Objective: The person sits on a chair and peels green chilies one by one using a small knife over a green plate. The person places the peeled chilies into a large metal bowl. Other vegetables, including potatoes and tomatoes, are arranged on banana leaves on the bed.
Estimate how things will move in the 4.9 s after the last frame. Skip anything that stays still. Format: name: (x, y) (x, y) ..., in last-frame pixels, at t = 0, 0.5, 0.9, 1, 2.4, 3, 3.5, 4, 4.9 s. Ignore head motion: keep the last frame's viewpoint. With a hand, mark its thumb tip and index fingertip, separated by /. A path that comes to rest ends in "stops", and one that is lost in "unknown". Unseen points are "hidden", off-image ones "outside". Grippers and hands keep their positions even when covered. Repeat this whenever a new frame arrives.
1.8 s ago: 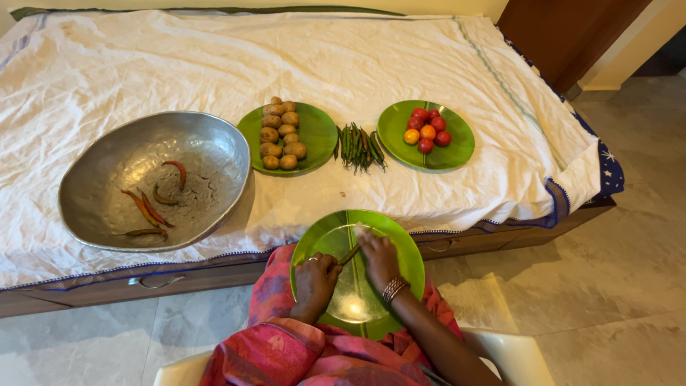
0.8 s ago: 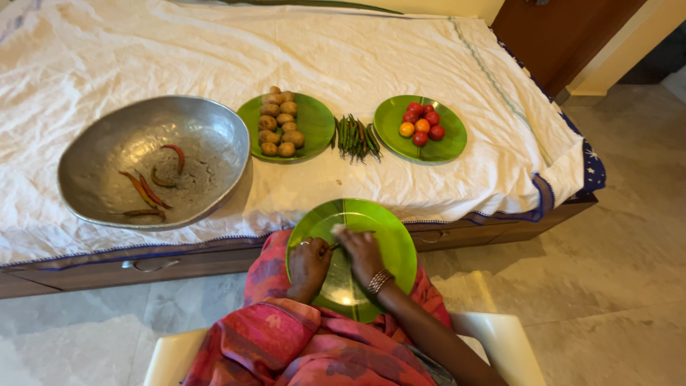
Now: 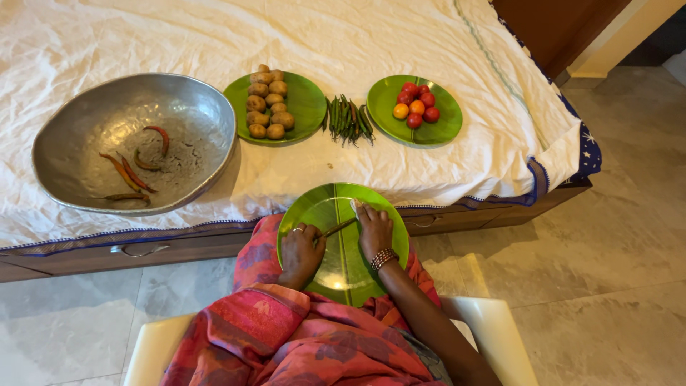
small whitish cloth: (356, 207) (350, 212) (356, 203) (332, 212) (354, 206) (335, 220) (357, 205) (324, 230) (323, 230)
right hand: (368, 224)/(358, 207) (363, 229)/(351, 218) (365, 224)/(355, 207) (352, 230)/(336, 215) (366, 226)/(355, 210) (351, 236)/(338, 224) (372, 223)/(361, 207) (338, 251)/(328, 232) (335, 254)/(326, 234)

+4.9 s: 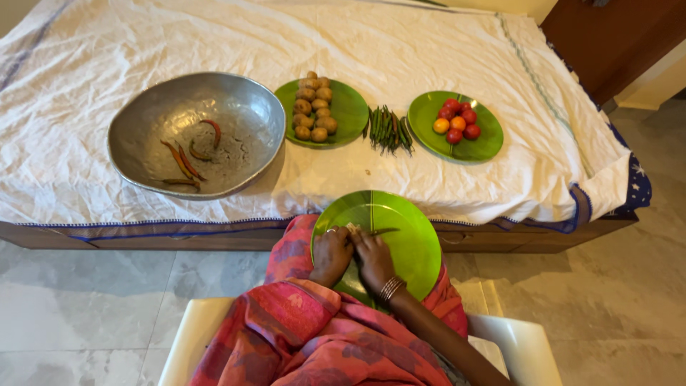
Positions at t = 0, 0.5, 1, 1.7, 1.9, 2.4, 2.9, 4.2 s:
green chili: (377, 233) (369, 230) (360, 235) (378, 230) (363, 236) (361, 235) (367, 234) (370, 133)
small whitish cloth: (353, 229) (383, 213) (365, 222) (353, 226) (371, 222) (370, 221) (382, 212) hidden
left hand: (352, 240)/(347, 237) (356, 239)/(350, 238) (352, 237)/(350, 231) (353, 239)/(349, 235) (353, 239)/(350, 236) (354, 239)/(352, 234) (350, 244)/(346, 240) (378, 140)/(370, 138)
right hand: (363, 255)/(356, 234) (394, 231)/(386, 215) (373, 240)/(365, 231) (362, 250)/(355, 235) (384, 240)/(372, 227) (381, 242)/(370, 230) (396, 224)/(384, 213) (351, 224)/(346, 224)

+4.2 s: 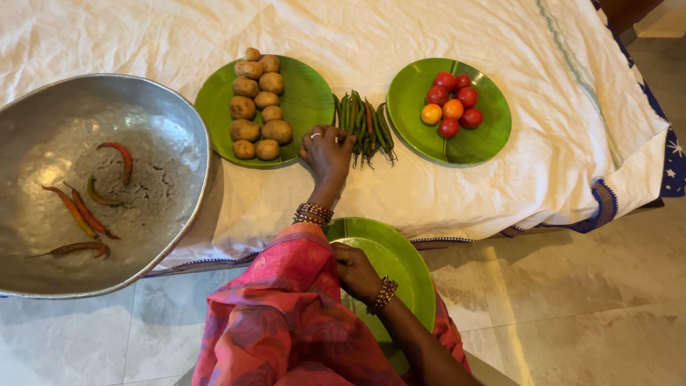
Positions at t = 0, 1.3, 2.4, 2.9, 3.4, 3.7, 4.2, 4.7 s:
curved red chili: (125, 157) (125, 157) (117, 135) (72, 43) (342, 246) (337, 245) (331, 234) (341, 261)
small whitish cloth: hidden (322, 253) (335, 240) (330, 244) (375, 252) (373, 241) (361, 231) (369, 255)
left hand: (353, 138)/(342, 136) (394, 318)/(397, 302) (130, 156)/(119, 156) (102, 83)/(88, 77) (334, 267)/(328, 260) (326, 264)/(321, 257) (320, 257)/(317, 250) (323, 270)/(324, 268)
right hand: (323, 263)/(317, 261) (353, 256)/(337, 244) (343, 263)/(336, 245) (342, 264)/(330, 248) (394, 267)/(382, 251) (393, 250)/(377, 241) (390, 246)/(370, 235) (394, 268)/(376, 255)

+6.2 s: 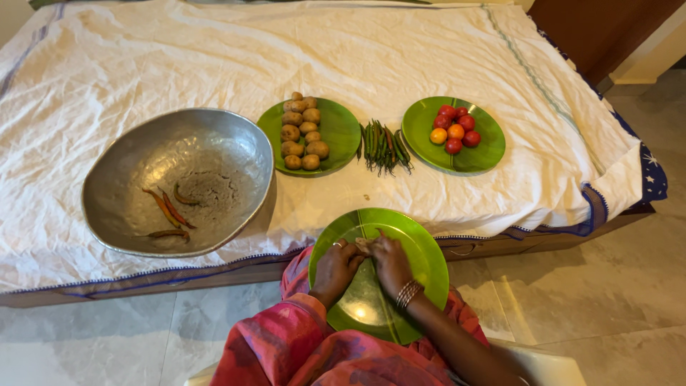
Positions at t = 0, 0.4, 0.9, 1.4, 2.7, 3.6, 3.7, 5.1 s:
curved red chili: (373, 242) (371, 253) (376, 250) (376, 241) (368, 248) (362, 252) (366, 248) (379, 246)
small whitish cloth: (362, 246) (372, 234) (381, 226) (354, 239) (376, 236) (361, 238) (370, 235) (401, 244)
right hand: (378, 255)/(368, 244) (385, 246)/(377, 236) (396, 241)/(384, 229) (371, 262)/(358, 245) (382, 254)/(382, 238) (369, 253)/(367, 240) (378, 251)/(377, 238) (411, 254)/(405, 241)

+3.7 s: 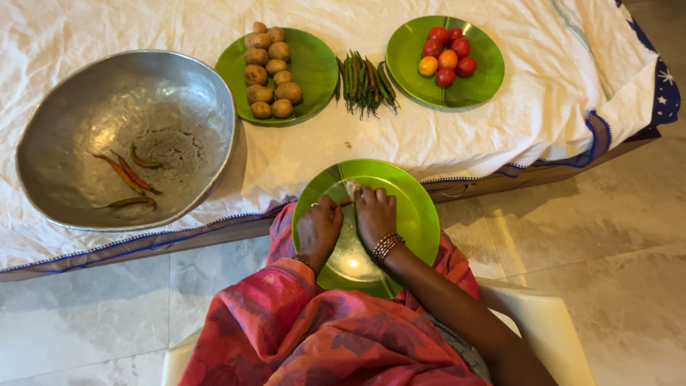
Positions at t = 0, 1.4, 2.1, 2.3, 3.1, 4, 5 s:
curved red chili: (347, 203) (362, 199) (351, 201) (357, 200) (356, 201) (349, 202) (344, 203)
small whitish cloth: (352, 189) (386, 197) (367, 195) (379, 201) (374, 191) (362, 194) (350, 194)
right hand: (361, 205)/(360, 191) (397, 207)/(390, 193) (377, 207)/(375, 197) (392, 208)/(387, 200) (382, 205)/(372, 194) (372, 203)/(365, 194) (361, 204)/(355, 195)

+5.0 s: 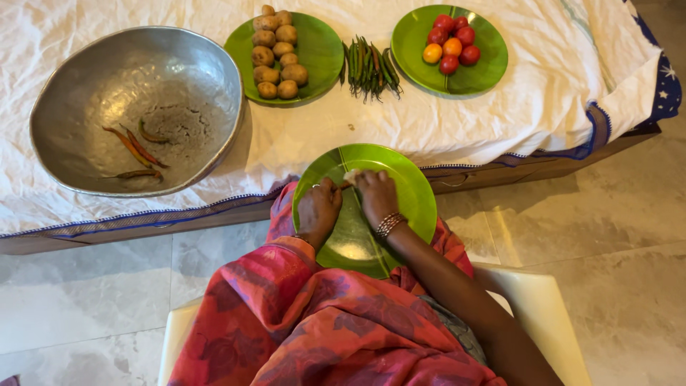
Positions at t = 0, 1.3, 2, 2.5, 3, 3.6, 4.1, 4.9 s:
curved red chili: (345, 186) (345, 161) (364, 175) (356, 183) (354, 185) (364, 186) (358, 183) (354, 182)
small whitish cloth: (352, 177) (391, 184) (359, 183) (361, 169) (354, 162) (378, 167) (369, 166) (364, 164)
left hand: (339, 190)/(333, 191) (335, 177)/(332, 174) (347, 195)/(347, 190) (350, 193)/(347, 189) (348, 195)/(347, 190) (348, 196)/(346, 192) (346, 192)/(343, 187) (345, 190)/(343, 186)
right hand: (362, 187)/(356, 178) (400, 191)/(396, 180) (370, 192)/(361, 180) (364, 183)/(359, 171) (360, 167)/(352, 160) (388, 175)/(379, 162) (377, 169)/(367, 164) (376, 167)/(367, 158)

